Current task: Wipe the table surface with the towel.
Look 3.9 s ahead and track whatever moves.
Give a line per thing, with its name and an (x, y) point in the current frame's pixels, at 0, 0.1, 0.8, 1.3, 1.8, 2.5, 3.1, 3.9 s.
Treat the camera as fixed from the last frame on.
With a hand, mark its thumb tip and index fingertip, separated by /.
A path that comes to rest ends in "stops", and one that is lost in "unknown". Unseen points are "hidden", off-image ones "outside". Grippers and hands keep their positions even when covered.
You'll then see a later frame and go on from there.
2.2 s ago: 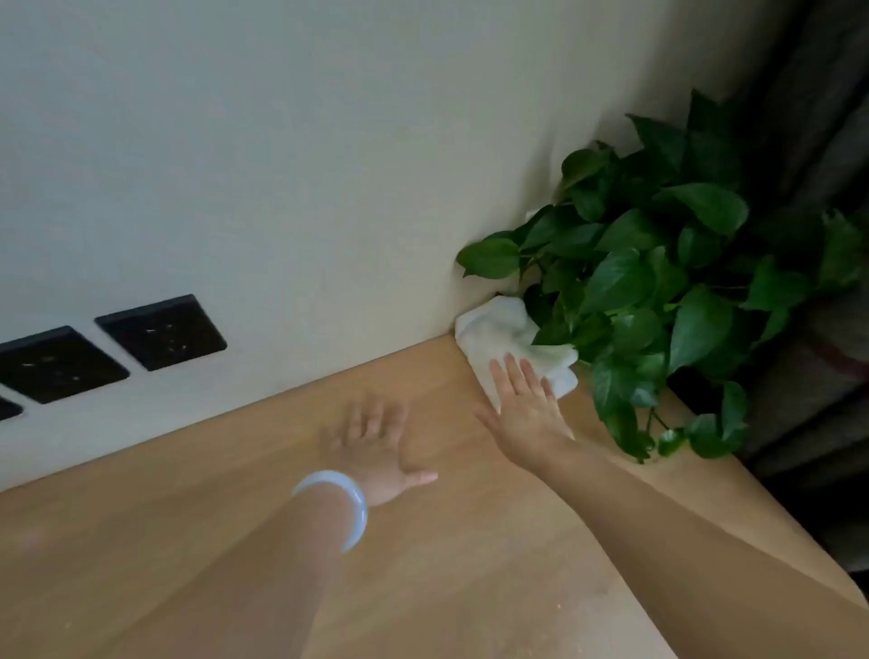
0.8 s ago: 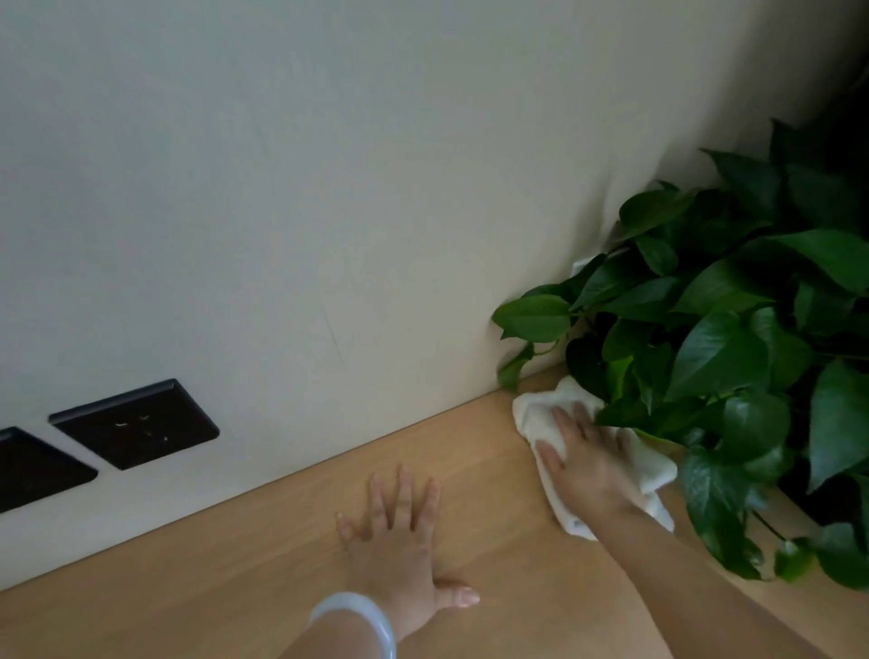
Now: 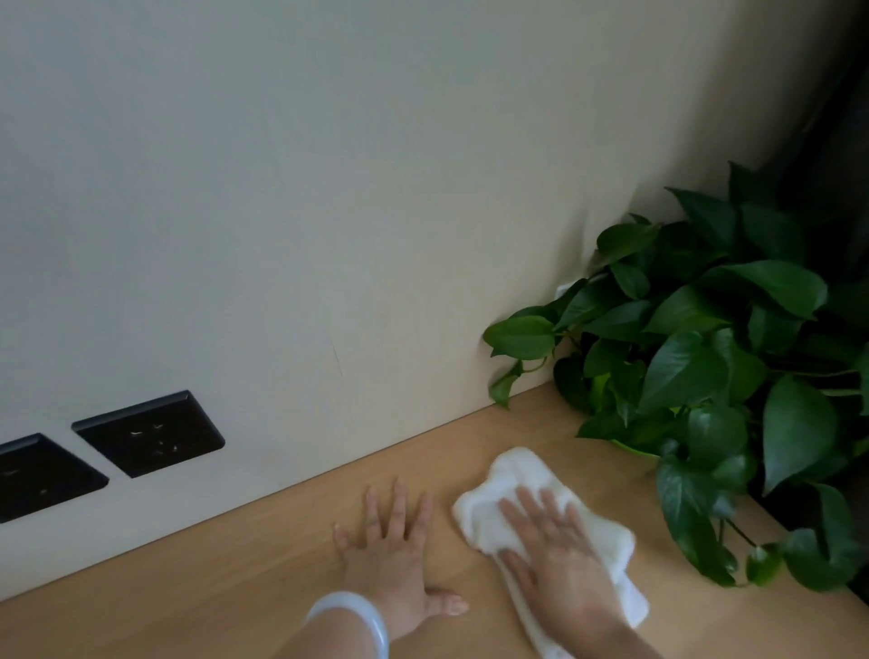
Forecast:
white towel: (547, 548) (630, 539) (662, 560) (792, 618) (785, 658) outside outside outside
left hand: (464, 604)/(427, 493) (465, 605)/(427, 492) (465, 602)/(428, 496) outside/(473, 555) outside/(481, 559) outside/(481, 558) outside/(500, 624) outside/(504, 626)
right hand: (500, 549)/(506, 506) (584, 523)/(589, 485) (609, 542)/(623, 508) (741, 572)/(741, 531) (728, 624)/(722, 574) outside/(863, 630) outside outside

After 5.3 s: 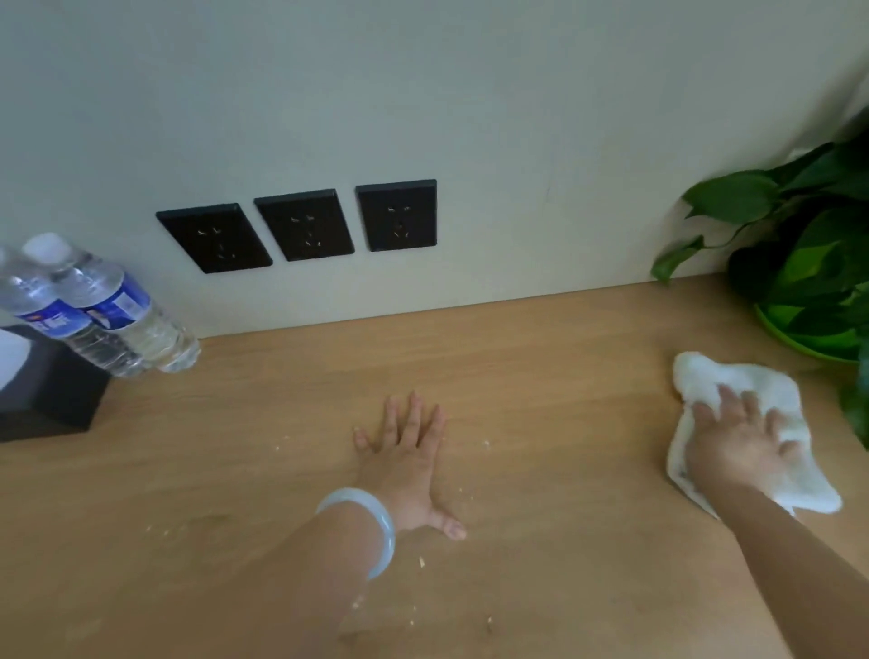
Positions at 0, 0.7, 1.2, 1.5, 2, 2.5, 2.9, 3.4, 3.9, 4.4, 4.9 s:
white towel: (744, 435) (591, 396) (682, 344) (436, 355) (534, 352) (491, 415) (488, 544) (570, 615) outside outside outside
left hand: (459, 538)/(438, 408) (460, 536)/(439, 407) (404, 490)/(383, 379) (404, 492)/(379, 382) (402, 486)/(381, 379) (388, 563)/(377, 428) (388, 562)/(380, 430) outside/(374, 513) outside/(374, 514) outside/(445, 538) outside/(473, 572)
right hand: (710, 411)/(726, 389) (562, 377)/(579, 354) (648, 335)/(653, 319) (403, 344)/(410, 320) (500, 340)/(505, 318) (458, 415)/(445, 385) (445, 548)/(433, 504) (531, 604)/(516, 552) outside/(584, 601) outside (594, 654)/(600, 593)

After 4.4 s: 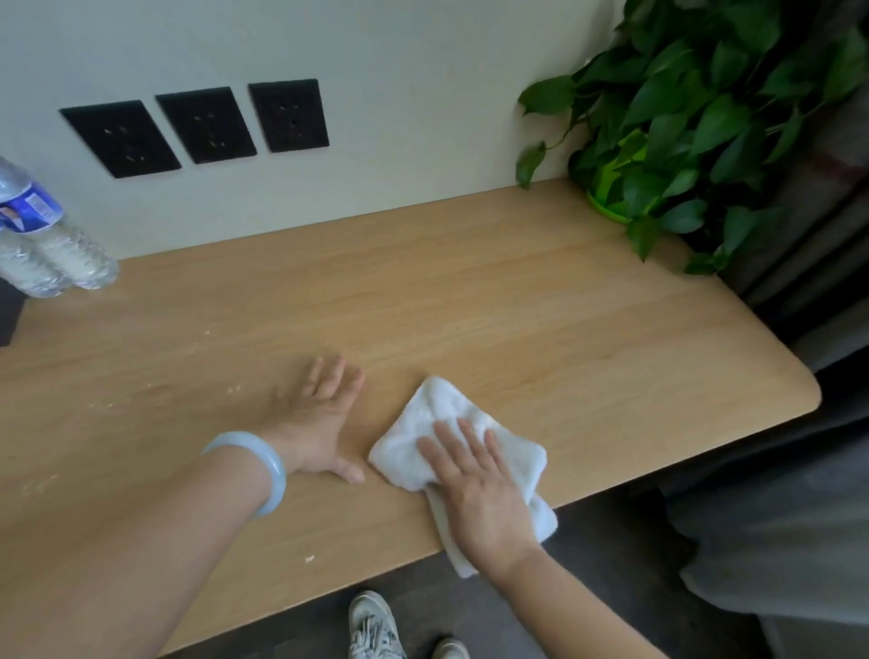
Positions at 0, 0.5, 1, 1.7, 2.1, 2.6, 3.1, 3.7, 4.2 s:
white towel: (464, 470) (502, 429) (429, 493) (209, 502) (444, 393) (365, 381) (263, 362) (204, 353) (116, 409)
left hand: (358, 483)/(359, 370) (384, 510)/(384, 391) (158, 560)/(149, 428) (131, 587)/(135, 457) (138, 582)/(135, 449) (74, 541)/(48, 425) stops
right hand: (443, 479)/(429, 443) (469, 410)/(473, 377) (389, 493)/(410, 468) (161, 504)/(179, 453) (413, 376)/(434, 361) (337, 374)/(351, 345) (233, 359)/(236, 334) (171, 360)/(168, 336) (82, 428)/(50, 405)

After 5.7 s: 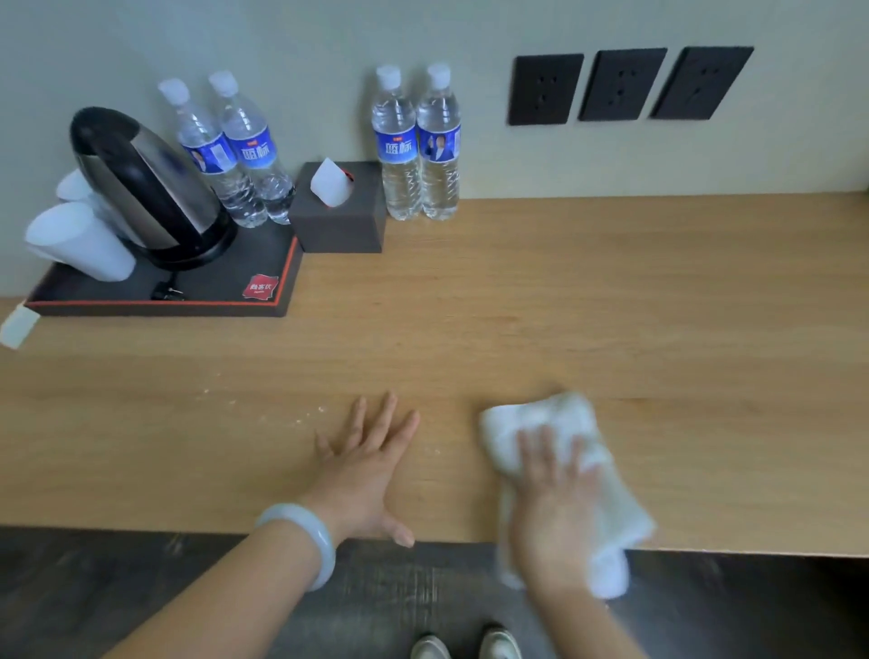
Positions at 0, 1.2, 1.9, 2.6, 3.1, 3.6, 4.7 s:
white towel: (565, 492) (270, 461) (310, 410) (210, 439) (208, 448) (122, 371) (22, 456)
left hand: (407, 543)/(413, 412) (204, 526)/(217, 402) (184, 492)/(185, 380) (183, 397)/(174, 347) (212, 461)/(241, 420) (132, 366)/(155, 328) (31, 450)/(63, 405)
right hand: (532, 480)/(533, 442) (244, 452)/(257, 402) (290, 398)/(290, 363) (217, 392)/(225, 365) (306, 384)/(332, 350) (283, 380)/(335, 357) (303, 385)/(331, 351)

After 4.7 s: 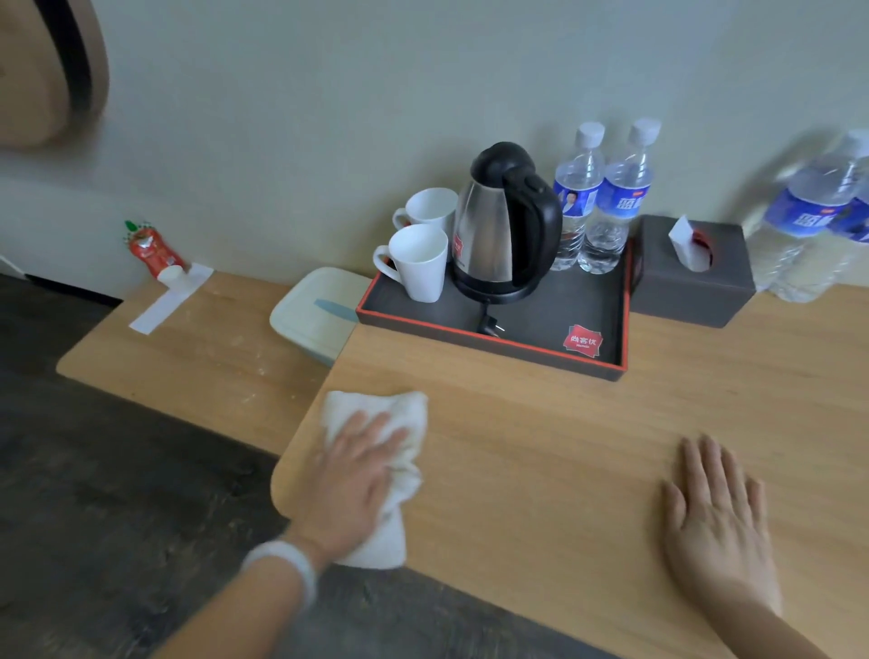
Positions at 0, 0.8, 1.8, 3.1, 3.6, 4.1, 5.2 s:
white towel: (372, 476) (633, 515) (641, 575) (769, 394) outside outside outside
left hand: (381, 472)/(404, 429) (471, 460)/(464, 421) (517, 455)/(501, 414) (722, 447)/(682, 409) (717, 447)/(677, 405) (866, 472)/(829, 411) outside
right hand: (678, 483)/(694, 443) (574, 511)/(567, 471) (581, 592)/(570, 528) (729, 378)/(710, 342) outside outside outside

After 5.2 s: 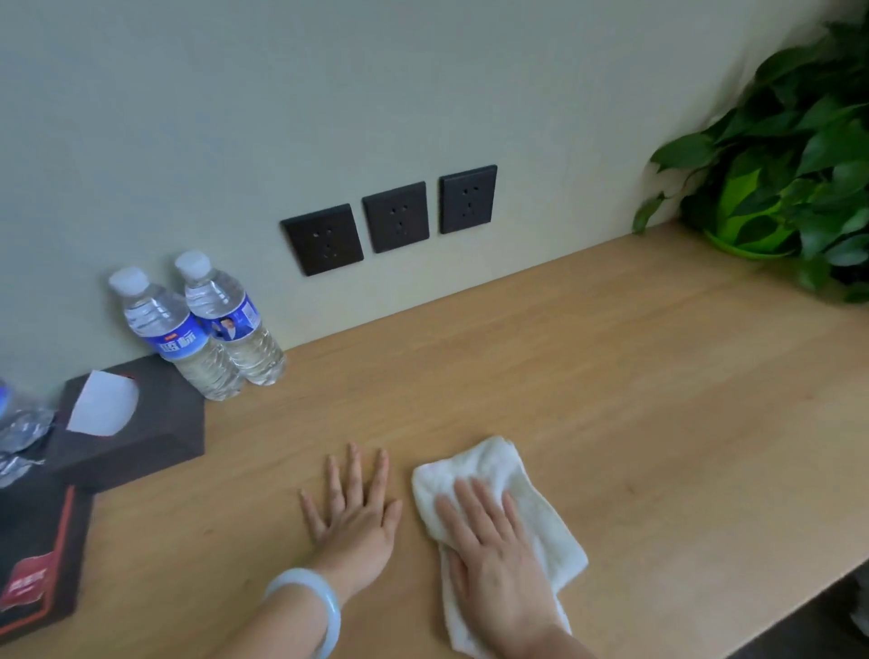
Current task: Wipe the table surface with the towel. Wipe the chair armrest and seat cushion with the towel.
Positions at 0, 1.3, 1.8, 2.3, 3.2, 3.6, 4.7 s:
white towel: (497, 541) (401, 356) (650, 280) (728, 296) outside outside outside
left hand: (395, 498)/(384, 450) (389, 439)/(337, 392) (592, 357)/(546, 304) (614, 351)/(571, 292) (687, 406)/(646, 336) (690, 409)/(650, 333) (836, 564)/(830, 498)
right hand: (447, 556)/(438, 510) (380, 358)/(362, 345) (632, 273)/(617, 252) (705, 288)/(696, 266) outside outside outside

